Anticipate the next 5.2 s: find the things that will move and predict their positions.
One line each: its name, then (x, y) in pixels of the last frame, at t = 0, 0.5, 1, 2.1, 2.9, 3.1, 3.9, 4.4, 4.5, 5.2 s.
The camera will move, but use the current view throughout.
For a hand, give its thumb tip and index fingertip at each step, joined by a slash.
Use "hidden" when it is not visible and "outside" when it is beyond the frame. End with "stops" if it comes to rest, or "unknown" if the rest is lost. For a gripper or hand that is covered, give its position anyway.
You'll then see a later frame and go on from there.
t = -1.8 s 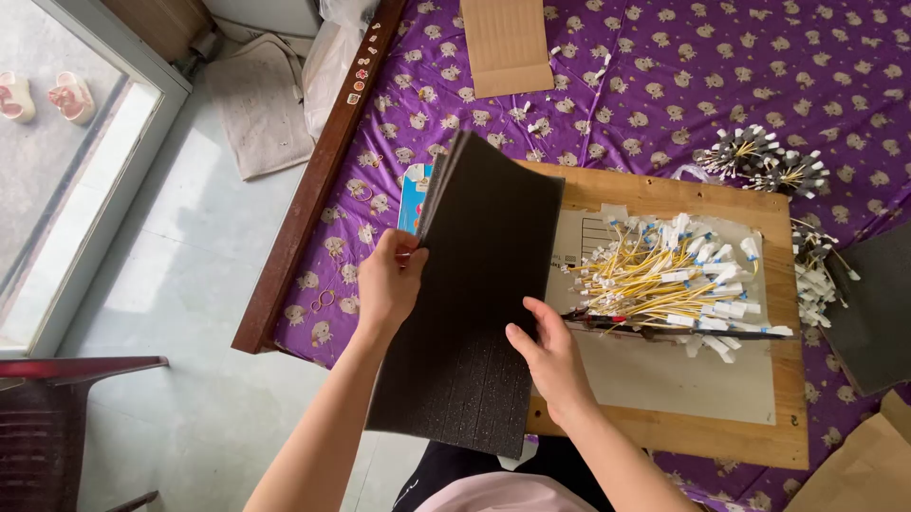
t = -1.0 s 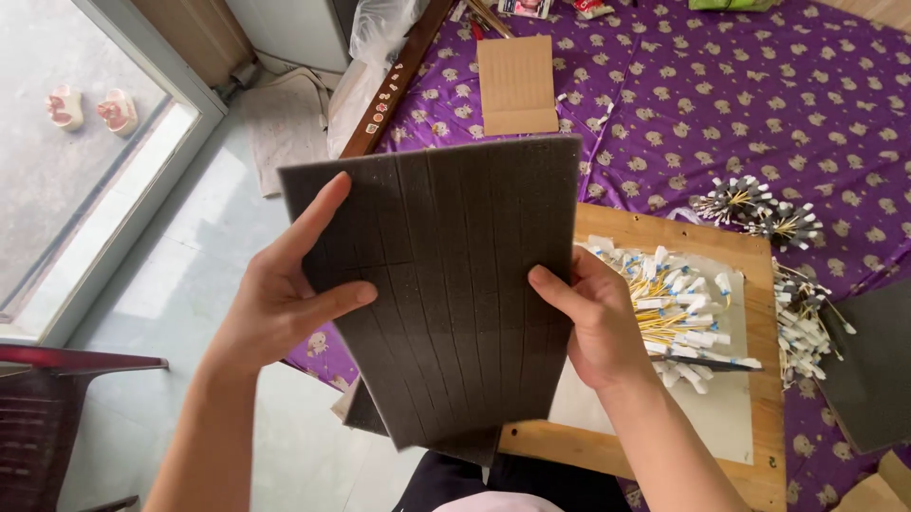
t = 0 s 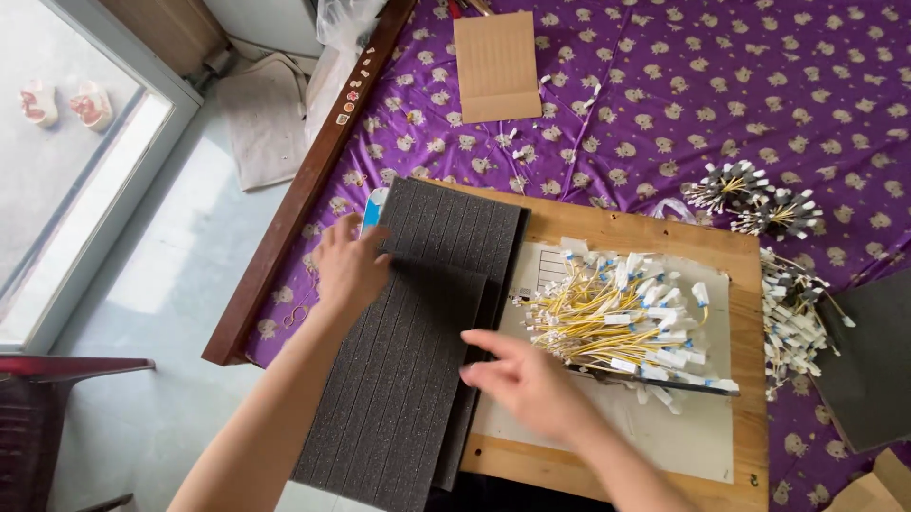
yellow wire with white connectors: hidden hidden hidden hidden hidden hidden (538, 369) (553, 379) (554, 379) (562, 375)
small gray foam piece: hidden hidden hidden hidden (468, 288) (452, 315) (473, 364) (537, 386) (538, 383) (542, 379)
left hand: (389, 261)/(386, 230) (483, 303)/(486, 293) (475, 295)/(476, 291) (480, 310)/(488, 297) (469, 300)/(462, 286) (454, 327)/(444, 318) (465, 381)/(461, 373) (537, 400)/(524, 399) (540, 394)/(526, 397) (530, 392)/(534, 422)
right hand: (470, 377)/(463, 339) (500, 327)/(491, 327) (486, 336)/(479, 334) (583, 317)/(564, 316) (596, 346)/(596, 342) (601, 340)/(603, 345) (556, 378)/(558, 383) (551, 388)/(543, 372) (555, 388)/(542, 375) (565, 380)/(562, 384)

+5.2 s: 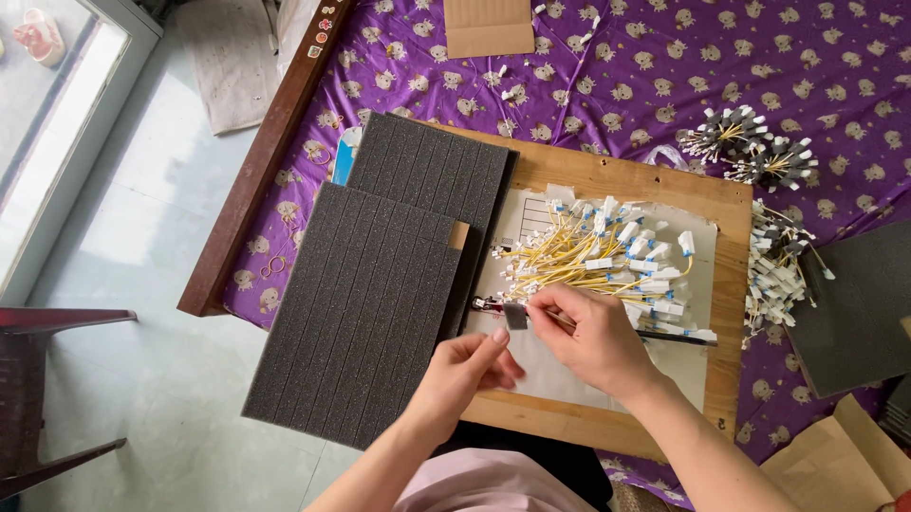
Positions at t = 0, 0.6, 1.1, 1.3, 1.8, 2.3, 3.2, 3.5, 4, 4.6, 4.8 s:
yellow wire with white connectors: (534, 309) (533, 349) (529, 354) (525, 363) (512, 345) (500, 344) stops
small gray foam piece: (515, 316) (514, 363) (513, 349) (516, 361) (493, 350) (476, 342) stops
yellow wire with white connectors: hidden hidden hidden hidden hidden (605, 254) (508, 303) (526, 305) (525, 307) (533, 308) (526, 317)
small gray foam piece: hidden hidden hidden hidden hidden hidden (468, 332) (511, 314) (510, 314) (515, 307) (510, 300)
left hand: (502, 328)/(506, 357) (511, 366)/(526, 342) (495, 354)/(506, 298) (516, 388)/(516, 312) (488, 347)/(497, 333) (444, 276)/(446, 259) (463, 336)/(460, 324) (506, 325)/(500, 324) (510, 324)/(501, 324) (503, 317)/(497, 323) (451, 292)/(520, 314)
right hand: (537, 314)/(534, 318) (540, 350)/(536, 355) (539, 364)/(537, 372) (534, 360)/(538, 377) (557, 285)/(553, 283) (604, 243)/(607, 238) (507, 307)/(502, 307) (528, 310)/(514, 301) (528, 310)/(510, 301) (533, 307)/(528, 307) (528, 319)/(526, 324)

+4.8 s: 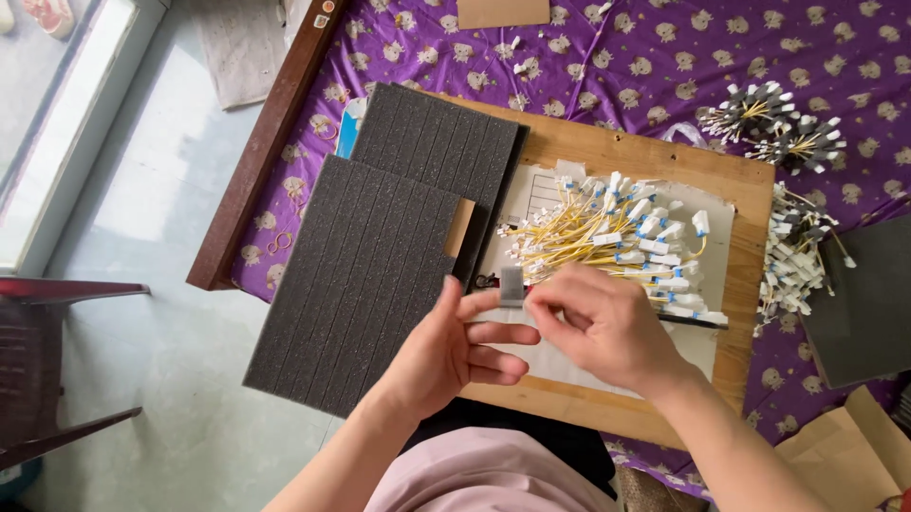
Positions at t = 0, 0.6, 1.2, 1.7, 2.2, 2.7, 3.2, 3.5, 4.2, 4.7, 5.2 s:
yellow wire with white connectors: (527, 303) (516, 320) (513, 342) (523, 316) stops
small gray foam piece: (511, 284) (502, 308) stops
yellow wire with white connectors: hidden hidden hidden hidden hidden hidden (555, 172) (550, 211) (512, 288) (527, 290) (527, 293)
small gray foam piece: hidden hidden hidden hidden hidden hidden hidden (441, 219) (448, 231) (511, 302) (506, 297)
left hand: (450, 275)/(521, 300) (469, 287)/(494, 258) (503, 348)/(509, 341) (426, 232)/(442, 215) (437, 232)/(449, 201) (438, 232)/(453, 200) (441, 234)/(454, 203) (442, 231)/(448, 205) (442, 248)/(432, 237) (509, 311)/(508, 316) (513, 293)/(509, 305)
right hand: (528, 305)/(526, 310) (521, 324)/(516, 328) (533, 321)/(534, 345) (571, 251)/(574, 246) (586, 253)/(552, 230) (513, 232)/(512, 232) (547, 171)/(541, 175) (543, 206)/(540, 211) (509, 291)/(495, 284) (527, 297)/(512, 284) (529, 303)/(512, 285)

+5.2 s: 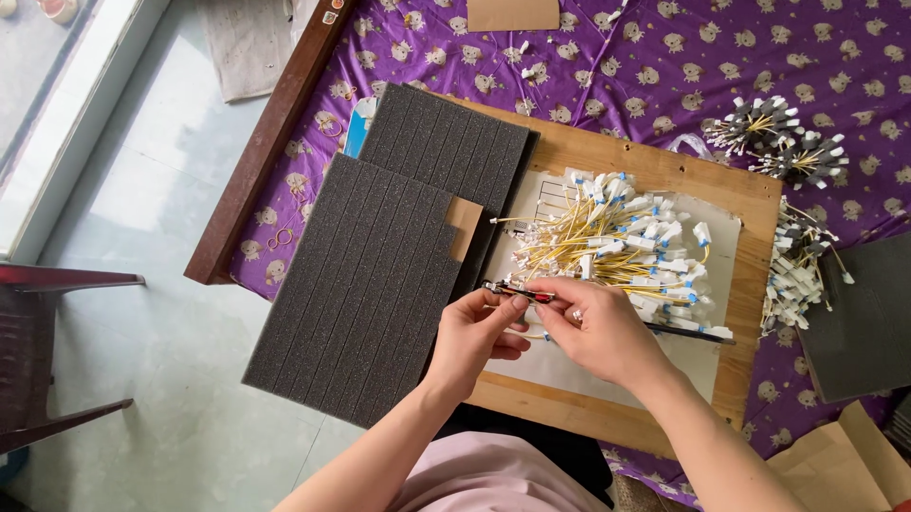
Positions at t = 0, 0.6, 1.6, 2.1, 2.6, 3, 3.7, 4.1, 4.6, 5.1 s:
yellow wire with white connectors: (538, 299) (552, 319) (531, 350) hidden hidden hidden (549, 335) stops
small gray foam piece: (518, 303) (529, 330) hidden hidden (532, 328) stops
yellow wire with white connectors: hidden hidden hidden hidden (521, 294) (527, 294) (537, 299) (537, 305) (536, 305) (546, 298)
small gray foam piece: hidden hidden hidden hidden hidden hidden (441, 238) (522, 317) (521, 305) (529, 281)
yellow wire with white connectors: hidden hidden hidden hidden hidden (555, 307) (567, 301) (568, 302) (568, 303) (583, 297)
left hand: (525, 299)/(520, 310) (529, 345)/(539, 298) (506, 343)/(505, 344) (603, 372)/(585, 343) (496, 277)/(499, 283) (494, 285)/(493, 290) (445, 256)/(433, 234) (513, 329)/(509, 321) (520, 307)/(517, 313) (478, 279)/(534, 305)
right hand: (542, 309)/(525, 291) (552, 328)/(549, 330) (585, 309)/(564, 297) (631, 287)/(575, 246) (533, 294)/(534, 292) (533, 304)/(538, 296) (537, 312)/(536, 297) (536, 307)/(531, 298) (534, 309)/(530, 292) (545, 307)/(548, 296)

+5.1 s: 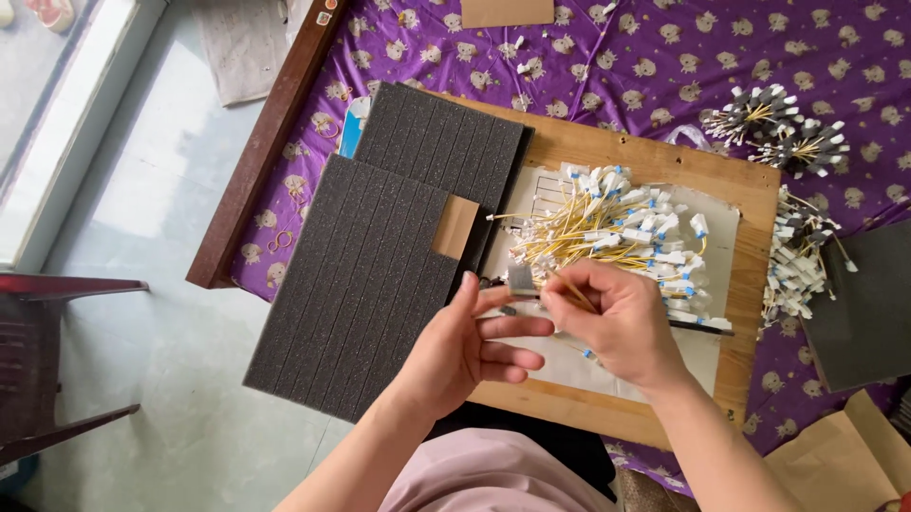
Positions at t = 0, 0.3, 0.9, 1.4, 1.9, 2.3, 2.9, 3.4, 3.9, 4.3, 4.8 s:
yellow wire with white connectors: (538, 296) (535, 311) (530, 316) (531, 332) (528, 333) (509, 348) stops
small gray foam piece: (521, 279) (523, 314) (518, 317) (502, 329) (489, 339) (480, 346) stops
yellow wire with white connectors: (576, 293) (575, 302) (555, 308) (557, 314) (558, 319) (559, 323) (536, 294) (537, 296) (536, 298) (536, 299) (541, 308)
small gray foam piece: hidden hidden hidden hidden hidden hidden (434, 209) (441, 192) (516, 312) (516, 305) (522, 307)
left hand: (471, 278)/(528, 302) (532, 328)/(525, 279) (528, 343)/(522, 269) (516, 333)/(506, 325) (506, 336)/(511, 325) (465, 306)/(470, 307) (434, 224)/(438, 201) (440, 213)/(428, 191) (515, 324)/(506, 326) (517, 310)/(507, 321) (469, 293)/(533, 305)
right hand: (539, 305)/(541, 293) (542, 313)/(544, 305) (535, 318)/(541, 317) (552, 302)/(542, 294) (546, 337)/(536, 327) (565, 330)/(552, 328) (536, 293)/(526, 294) (535, 300)/(525, 291) (536, 306)/(524, 296) (536, 304)/(521, 295) (552, 311)/(546, 317)

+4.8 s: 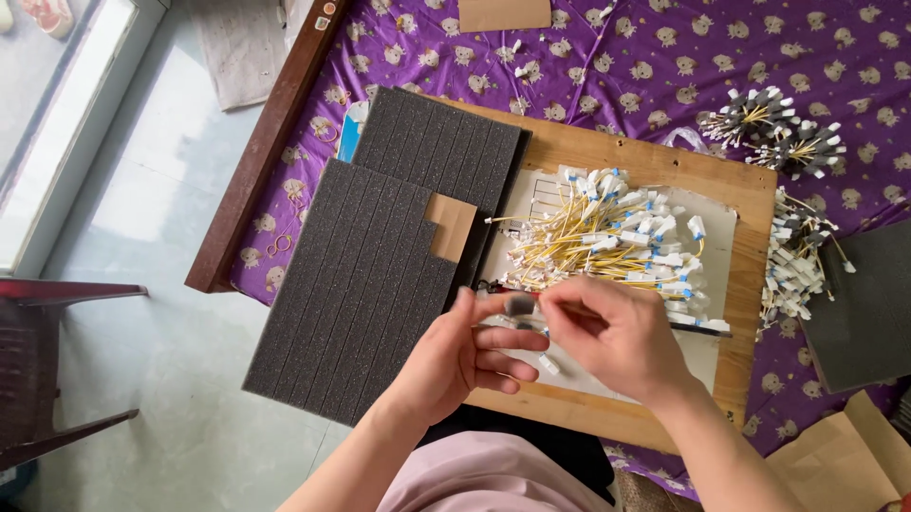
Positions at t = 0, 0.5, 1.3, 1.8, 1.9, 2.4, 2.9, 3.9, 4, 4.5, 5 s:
yellow wire with white connectors: (538, 303) (539, 337) (531, 349) (536, 333) (542, 339) (519, 335) (519, 335) hidden hidden hidden hidden
small gray foam piece: (520, 303) (523, 345) (520, 346) (498, 329) (514, 328) (493, 325) (493, 325) hidden hidden hidden hidden
yellow wire with white connectors: hidden hidden hidden hidden (517, 220) (563, 167) (519, 284) (530, 297) (530, 298) (532, 304) (527, 322)
small gray foam piece: hidden hidden hidden hidden hidden hidden (423, 225) (514, 307) (514, 305) (512, 300) (511, 318)
left hand: (467, 290)/(531, 302) (499, 316)/(536, 328) (523, 366)/(518, 288) (508, 341)/(509, 321) (501, 336)/(504, 320) (417, 224)/(429, 192) (424, 230)/(406, 198) (514, 318)/(504, 324) (514, 313)/(502, 323) (482, 295)/(535, 324) (512, 329)/(509, 277)
right hand: (550, 308)/(543, 313) (552, 339)/(548, 345) (539, 355)/(544, 374) (544, 222)/(534, 223) (517, 215)/(506, 214) (560, 165)/(559, 156) (526, 290)/(512, 288) (537, 313)/(518, 295) (536, 313)/(518, 295) (537, 306)/(527, 305) (538, 338)/(532, 338)

